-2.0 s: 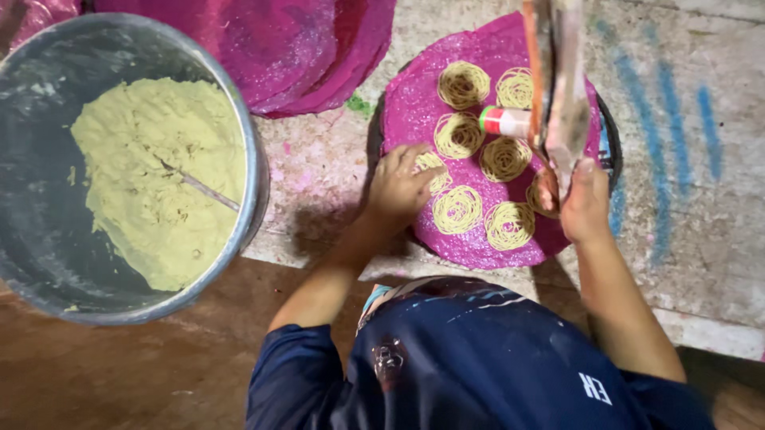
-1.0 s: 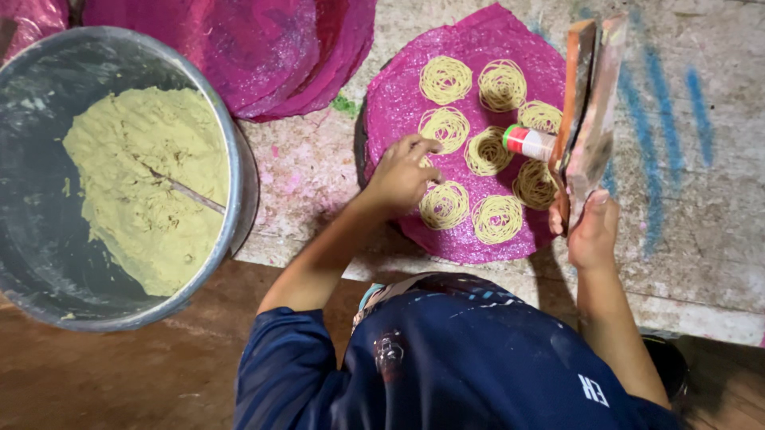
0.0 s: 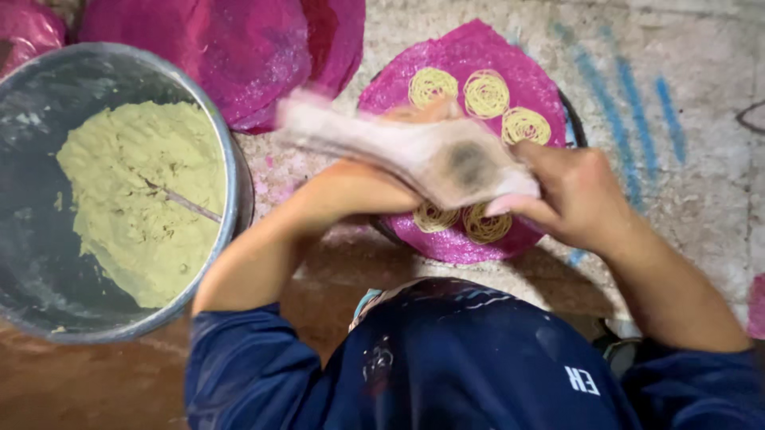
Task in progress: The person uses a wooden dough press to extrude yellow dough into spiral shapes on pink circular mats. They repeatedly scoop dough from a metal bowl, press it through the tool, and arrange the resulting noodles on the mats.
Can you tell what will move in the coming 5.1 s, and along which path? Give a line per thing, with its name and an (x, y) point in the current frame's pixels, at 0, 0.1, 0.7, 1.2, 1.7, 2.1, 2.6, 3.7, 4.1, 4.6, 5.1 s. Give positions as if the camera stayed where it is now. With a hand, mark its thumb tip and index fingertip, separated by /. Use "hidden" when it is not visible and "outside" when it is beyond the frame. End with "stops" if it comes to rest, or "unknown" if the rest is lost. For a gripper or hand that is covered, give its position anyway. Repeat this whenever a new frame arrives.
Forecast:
wooden press handle with red and green nozzle tube: (428, 117) (374, 143) (275, 345) (76, 342) (36, 338) (67, 301) (32, 291) (20, 309) (40, 287) (75, 286) outside
wooden press handle with white plunger: (460, 162) (427, 188) (329, 379) (128, 252) outside (9, 223) outside outside outside (16, 220) outside
thin wooden dough spatula: (185, 202) (185, 202) (185, 202) (192, 179) (200, 152) (208, 125) (207, 167) (154, 187) (194, 167) (219, 164) (194, 151)
left hand: (422, 189)/(448, 142) (403, 238)/(444, 177) (318, 344)/(318, 313) (94, 358)/(124, 321) (80, 329)/(69, 323) (104, 301)/(103, 288) (71, 289)/(64, 272) (25, 281)/outside (55, 267)/outside (73, 273)/outside outside
right hand: (506, 214)/(517, 172) (476, 238)/(492, 171) (360, 361)/(373, 335) (124, 182)/(85, 203) (187, 193)/(198, 182) (118, 188)/(72, 177) (156, 222)/(113, 216) (97, 270)/(50, 259) (146, 240)/(112, 227) (103, 260)/(130, 249) (69, 243)/(33, 236)

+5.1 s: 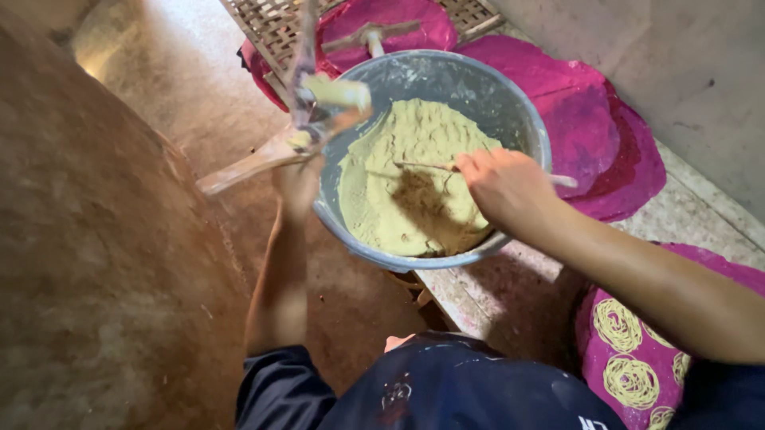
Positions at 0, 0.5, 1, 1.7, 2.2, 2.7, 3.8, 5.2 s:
wooden press handle with red and green nozzle tube: (295, 143) (514, 248) (611, 328) outside (712, 361) (679, 324) (661, 305) (736, 321)
wooden press handle with white plunger: (301, 84) (705, 199) (708, 386) outside outside (718, 314) (691, 296) outside
thin wooden dough spatula: (460, 170) (394, 164) stops
pink round mat with noodle spirals: (651, 340) (651, 340) (651, 340) (697, 352) (706, 351) (740, 326) stops
black round perforated tray: hidden (718, 362) (718, 362) (685, 357) (694, 352) (732, 329) stops
left hand: (329, 147)/(325, 141) (524, 284)/(545, 244) (633, 364)/(637, 342) (649, 261)/(640, 242) (585, 295)/(566, 263) (640, 199)/(672, 219) (618, 187)/(643, 209) (563, 214)/(553, 203)
right hand: (472, 172)/(458, 152) (637, 225)/(674, 165) (714, 394)/(762, 364) outside outside/(709, 423) (736, 350)/(691, 383) (715, 324)/(682, 357) outside/(731, 372)

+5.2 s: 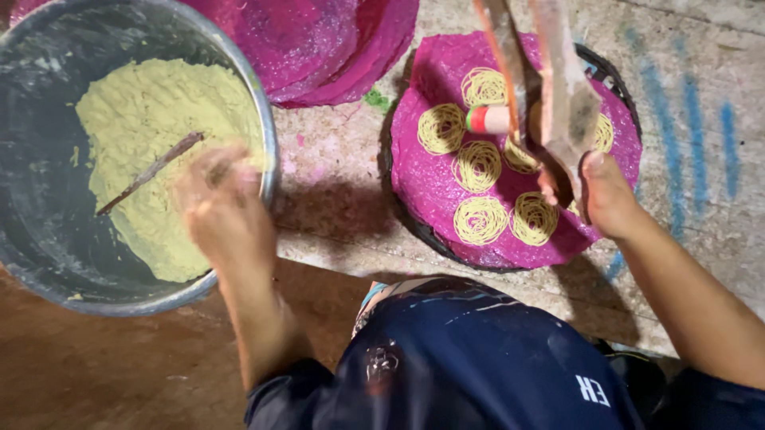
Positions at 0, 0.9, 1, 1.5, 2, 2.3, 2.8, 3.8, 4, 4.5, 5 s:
wooden press handle with red and green nozzle tube: (521, 122) (446, 168) (446, 160) (439, 148) (442, 133) (441, 132) (500, 122) (694, 254) (668, 280) (666, 287) (666, 287)
wooden press handle with white plunger: (571, 113) (468, 140) (467, 127) (464, 120) (471, 108) (469, 111) (535, 111) (689, 238) (645, 274) hidden hidden
pink round mat with noodle spirals: (514, 153) (514, 153) (514, 153) (514, 153) (514, 153) (514, 153) (515, 147) (531, 154) (525, 160) (506, 171) (520, 177)
black round perforated tray: (512, 156) (512, 156) (512, 156) (512, 156) (512, 156) (512, 156) (513, 151) (512, 172) stops
left hand: (270, 164)/(263, 149) (336, 90)/(371, 101) (335, 78)/(370, 92) (332, 68)/(366, 82) (337, 57)/(378, 65) (405, 114)/(429, 130) (402, 179)/(413, 151) (407, 163)/(409, 144) (410, 158)/(402, 141) (414, 147)/(405, 139) (432, 145)/(424, 140)
right hand: (595, 155)/(543, 171) (489, 149)/(505, 180) (490, 137)/(501, 161) (489, 130)/(500, 160) (500, 122)/(499, 136) (500, 124)/(506, 148) (562, 138)/(526, 160) (683, 270)/(697, 289) (646, 305)/(677, 323) (628, 191)/(644, 186) (653, 190)/(665, 191)

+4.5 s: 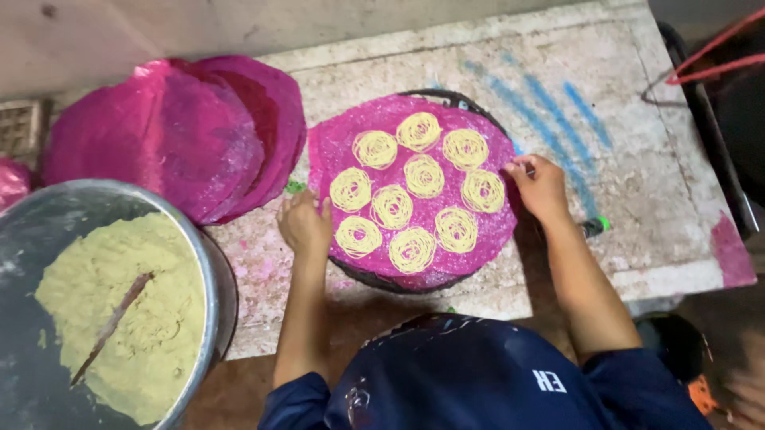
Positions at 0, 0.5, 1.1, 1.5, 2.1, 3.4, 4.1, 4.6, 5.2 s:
wooden press handle with red and green nozzle tube: (591, 227) (591, 227) (591, 227) (591, 227) (591, 227) (462, 262) (388, 344) (326, 274) (132, 352)
wooden press handle with white plunger: hidden hidden (553, 238) (553, 238) (553, 238) (466, 243) (469, 355) (379, 194) (80, 280)
pink round mat with noodle spirals: (414, 191) (427, 192) (478, 177) (582, 89) (587, 86) (587, 86) (587, 86) (587, 86) hidden
black round perforated tray: (418, 192) (418, 192) (418, 192) (418, 192) (414, 171) (425, 182) stops
left hand: (326, 201)/(316, 198) (337, 194)/(329, 193) (384, 158)/(377, 159) (502, 38)/(494, 35) (464, 61)/(456, 48) (430, 267)/(398, 213) (390, 384)/(391, 367) (311, 333)/(334, 309) (119, 357)/(48, 371)
right hand: (509, 169)/(519, 161) (522, 162)/(531, 159) (592, 119)/(594, 121) (729, 46)/(733, 50) (671, 128)/(687, 107) (518, 279)/(507, 241) (507, 388)/(507, 356) (357, 202)/(328, 205) (127, 348)/(100, 331)

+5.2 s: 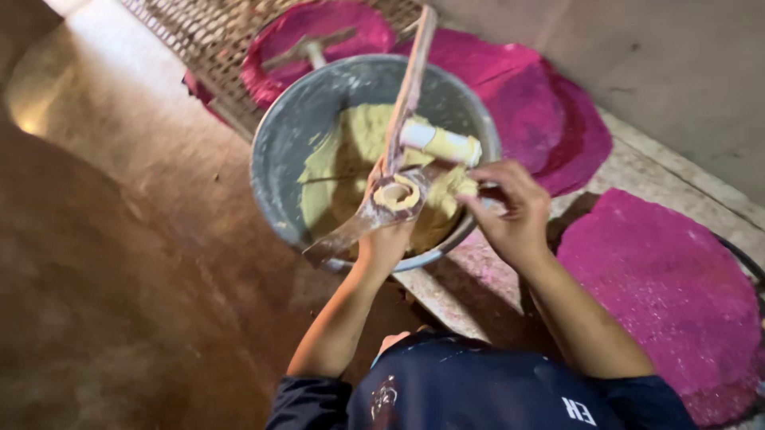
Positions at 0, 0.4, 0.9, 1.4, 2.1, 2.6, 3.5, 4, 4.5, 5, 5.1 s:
wooden press handle with red and green nozzle tube: (396, 197) (316, 189) (281, 209) (285, 223) (262, 183) (374, 197) (347, 183) (362, 208) (350, 197) (374, 214) (350, 204)
wooden press handle with white plunger: (397, 131) (302, 125) (248, 147) (251, 163) (227, 129) (398, 136) (336, 96) (383, 126) (371, 142) (410, 160) (374, 141)
thin wooden dough spatula: (341, 178) (386, 165) (358, 175) (373, 187) (399, 209) (440, 167) (441, 182) (457, 195) (450, 186) (482, 180) (424, 188)
left hand: (422, 193)/(399, 159) (324, 181)/(288, 153) (287, 201)/(265, 192) (279, 208)/(244, 191) (269, 177)/(239, 162) (384, 196)/(366, 165) (357, 170)/(329, 136) (357, 174)/(333, 133) (379, 202)/(365, 170) (389, 209)/(373, 173) (369, 204)/(355, 175)
right hand: (456, 193)/(467, 169) (374, 164)/(336, 152) (357, 171)/(352, 165) (328, 161)/(336, 158) (385, 214)/(371, 210) (451, 173)/(436, 160) (438, 207)/(424, 181) (447, 193)/(438, 194) (466, 192)/(437, 179) (402, 203)/(401, 200) (429, 191)/(422, 187)

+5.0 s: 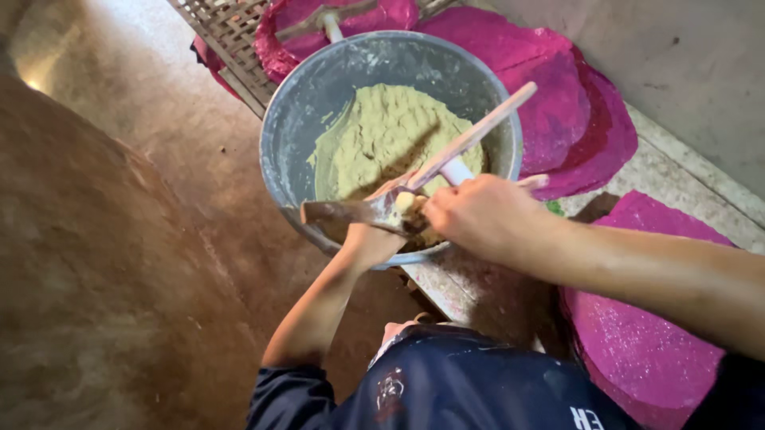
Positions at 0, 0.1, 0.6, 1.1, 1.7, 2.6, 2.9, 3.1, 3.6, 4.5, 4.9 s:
wooden press handle with red and green nozzle tube: (400, 210) (376, 199) (333, 182) (353, 173) (428, 190) (677, 333) (745, 348) outside outside (661, 337) (667, 321)
wooden press handle with white plunger: (445, 158) (408, 136) (338, 120) (330, 90) (492, 119) outside outside outside outside (712, 339) (717, 324)
thin wooden dough spatula: (520, 185) (458, 189) (453, 180) (420, 168) (419, 173) (417, 179) stops
plain pink round mat: (657, 311) (657, 311) (657, 311) (657, 311) (657, 311) (657, 311) (657, 311) (670, 322) (660, 313) (700, 313) (700, 313)
left hand: (426, 210)/(413, 171) (405, 203)/(395, 172) (368, 179)/(348, 143) (363, 167)/(329, 132) (447, 228)/(459, 200) (698, 376)/(717, 355) (653, 345)/(691, 295) (626, 400)/(646, 370) (645, 394)/(648, 379) (617, 238)/(640, 231) (624, 217)/(642, 220)
right hand: (450, 208)/(450, 205) (483, 198)/(476, 193) (472, 202)/(461, 185) (436, 197)/(418, 174) (554, 141)/(533, 88) outside outside outside outside (748, 387)/(708, 420) (753, 365)/(705, 402)

